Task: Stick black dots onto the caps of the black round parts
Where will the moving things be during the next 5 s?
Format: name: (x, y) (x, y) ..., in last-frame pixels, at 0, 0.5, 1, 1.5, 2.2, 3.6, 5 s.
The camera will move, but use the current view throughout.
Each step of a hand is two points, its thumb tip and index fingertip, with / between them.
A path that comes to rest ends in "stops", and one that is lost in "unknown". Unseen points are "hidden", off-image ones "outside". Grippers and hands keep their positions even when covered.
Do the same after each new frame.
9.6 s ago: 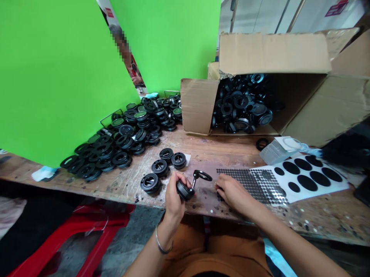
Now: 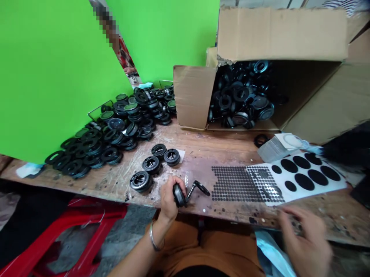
black round part with hinged ring: (183, 194) (184, 191) (184, 190) (194, 198) (194, 201) (193, 204) (191, 200)
left hand: (171, 177)/(184, 191) (171, 175)/(184, 188) (171, 175)/(184, 188) (185, 179)/(194, 193) (183, 179)/(192, 196) (195, 211)/(197, 203) (182, 179)/(194, 188)
right hand: (265, 213)/(267, 209) (216, 184)/(216, 188) (217, 185)/(216, 189) (209, 185)/(208, 188) (213, 201)/(204, 198) (210, 196)/(204, 200) (203, 191)/(202, 196)

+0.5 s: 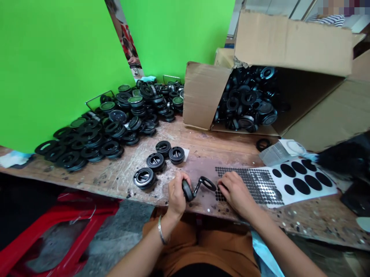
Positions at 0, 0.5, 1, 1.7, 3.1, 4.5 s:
black round part with hinged ring: (191, 189) (191, 189) (203, 197) (203, 201) (202, 204) (200, 199)
left hand: (178, 173)/(190, 186) (179, 173)/(190, 187) (195, 178)/(202, 192) (193, 178)/(200, 196) (204, 211)/(207, 202) (192, 178)/(202, 187)
right hand: (220, 184)/(220, 188) (221, 185)/(220, 189) (218, 184)/(216, 188) (221, 200)/(213, 197) (219, 195)/(213, 200) (213, 190)/(212, 195)

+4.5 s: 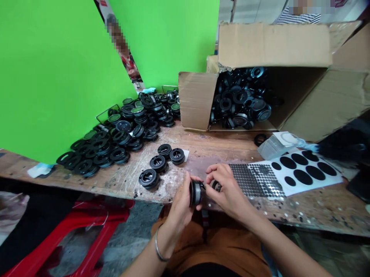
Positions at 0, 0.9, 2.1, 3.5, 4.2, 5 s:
black round part with hinged ring: (198, 192) (190, 191) (201, 193) (201, 190) (196, 192) (184, 217)
left hand: (189, 173)/(200, 182) (188, 176)/(191, 183) (197, 175)/(196, 184) (189, 177)/(196, 184) (188, 175)/(194, 183) (170, 186)/(184, 185)
right hand: (210, 183)/(209, 187) (223, 185)/(222, 187) (216, 187)/(213, 191) (213, 201)/(206, 185) (219, 199)/(207, 189) (184, 190)/(173, 205)

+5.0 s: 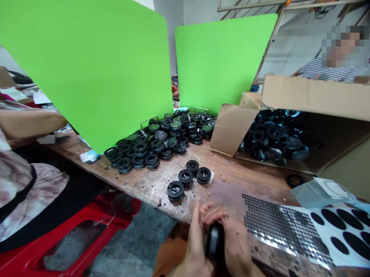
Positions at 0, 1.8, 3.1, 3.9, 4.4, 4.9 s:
black round part with hinged ring: (215, 242) (202, 183) stops
black round part with hinged ring: hidden (282, 126) (217, 211) (225, 222) (231, 226) (218, 217)
left hand: (202, 203)/(215, 205) (224, 208)/(228, 205) (215, 195)/(216, 202) (217, 200)/(221, 215) (225, 206)/(229, 222) (213, 196)/(216, 211)
right hand: (224, 211)/(208, 224) (277, 123)/(276, 122) (247, 223)/(245, 229) (249, 233)/(248, 236) (244, 242)/(237, 240) (259, 216)/(255, 218)

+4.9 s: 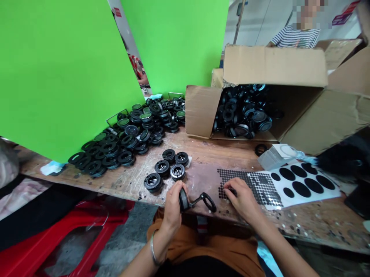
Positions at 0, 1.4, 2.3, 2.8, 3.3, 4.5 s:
black round part with hinged ring: (188, 200) (205, 186) (198, 184) (198, 181) (196, 186) (204, 190)
left hand: (182, 183)/(187, 195) (199, 170)/(200, 183) (193, 168)/(194, 178) (204, 181)/(203, 180) (188, 169)/(199, 177) (199, 173)/(206, 182)
right hand: (226, 189)/(223, 191) (218, 185)/(216, 187) (216, 190)/(209, 184) (222, 174)/(220, 175) (222, 191)/(218, 193) (222, 191)/(215, 183)

